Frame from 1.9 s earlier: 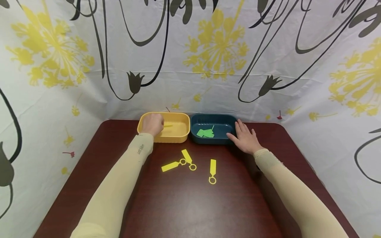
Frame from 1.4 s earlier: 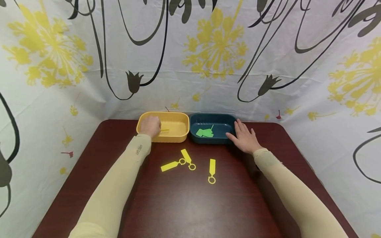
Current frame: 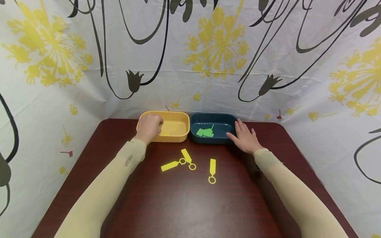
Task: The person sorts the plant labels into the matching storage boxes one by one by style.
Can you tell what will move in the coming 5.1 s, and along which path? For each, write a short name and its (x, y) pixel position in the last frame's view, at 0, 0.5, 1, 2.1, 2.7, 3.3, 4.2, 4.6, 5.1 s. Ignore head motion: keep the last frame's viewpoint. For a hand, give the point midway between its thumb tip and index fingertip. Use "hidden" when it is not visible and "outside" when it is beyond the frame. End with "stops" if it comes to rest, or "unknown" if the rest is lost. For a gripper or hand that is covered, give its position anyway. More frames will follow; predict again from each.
yellow plant label with ring: (173, 165) (173, 165) (173, 165) (173, 165) (173, 165) (173, 165) (175, 161) (176, 154) (175, 143)
left hand: (160, 123) (164, 127) (168, 134) (175, 162) (173, 167) (171, 166) (172, 162) (173, 156) (170, 145)

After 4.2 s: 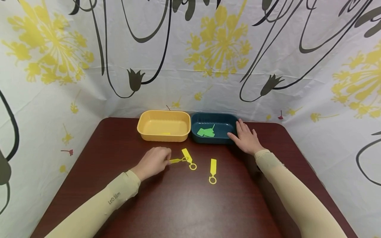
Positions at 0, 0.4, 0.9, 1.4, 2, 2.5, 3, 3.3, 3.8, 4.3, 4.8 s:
yellow plant label with ring: (176, 161) (177, 154) (176, 142) (174, 129) (169, 122) (168, 125) (167, 126) (167, 128) (166, 129) stops
left hand: (173, 162) (173, 156) (171, 145) (171, 132) (168, 125) (167, 126) (163, 126) (162, 126) (161, 128) (163, 127) (169, 124)

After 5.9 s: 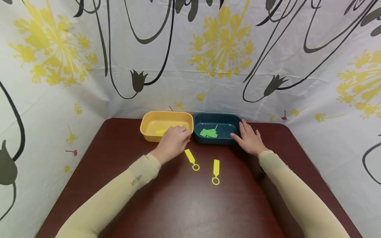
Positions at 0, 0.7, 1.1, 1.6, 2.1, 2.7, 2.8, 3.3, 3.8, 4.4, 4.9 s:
yellow plant label with ring: (192, 159) (192, 159) (192, 159) (192, 160) (190, 162) (187, 163) (187, 163) (186, 163) (186, 164) (188, 158) (187, 152)
left hand: (193, 141) (196, 156) (198, 161) (198, 165) (196, 165) (192, 164) (192, 165) (192, 164) (192, 166) (193, 160) (192, 153)

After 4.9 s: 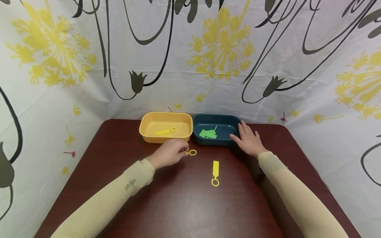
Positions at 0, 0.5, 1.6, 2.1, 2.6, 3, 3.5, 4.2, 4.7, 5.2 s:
yellow plant label with ring: (186, 153) (181, 137) (170, 117) (168, 118) (167, 123) (166, 126) (166, 126) stops
left hand: (191, 154) (186, 139) (174, 120) (173, 119) (169, 124) (164, 124) (165, 125) (165, 128) (168, 130) (170, 128)

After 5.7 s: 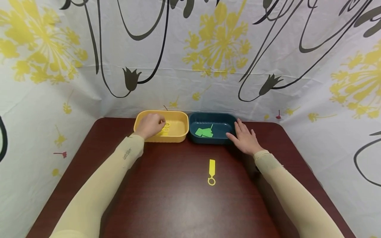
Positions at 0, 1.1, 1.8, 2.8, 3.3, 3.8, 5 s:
left hand: (169, 123) (188, 132) (208, 154) (221, 174) (222, 178) (217, 181) (216, 181)

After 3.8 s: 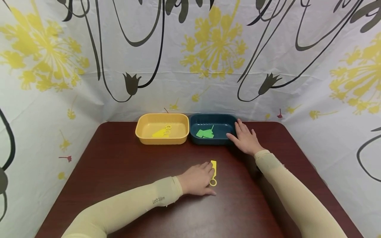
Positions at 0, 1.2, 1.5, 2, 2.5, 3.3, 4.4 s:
yellow plant label with ring: (214, 173) (214, 170) (215, 170) (213, 169) (209, 170) (194, 173) hidden
left hand: (218, 181) (217, 181) (215, 184) (215, 178) (216, 177) (217, 178) (214, 168)

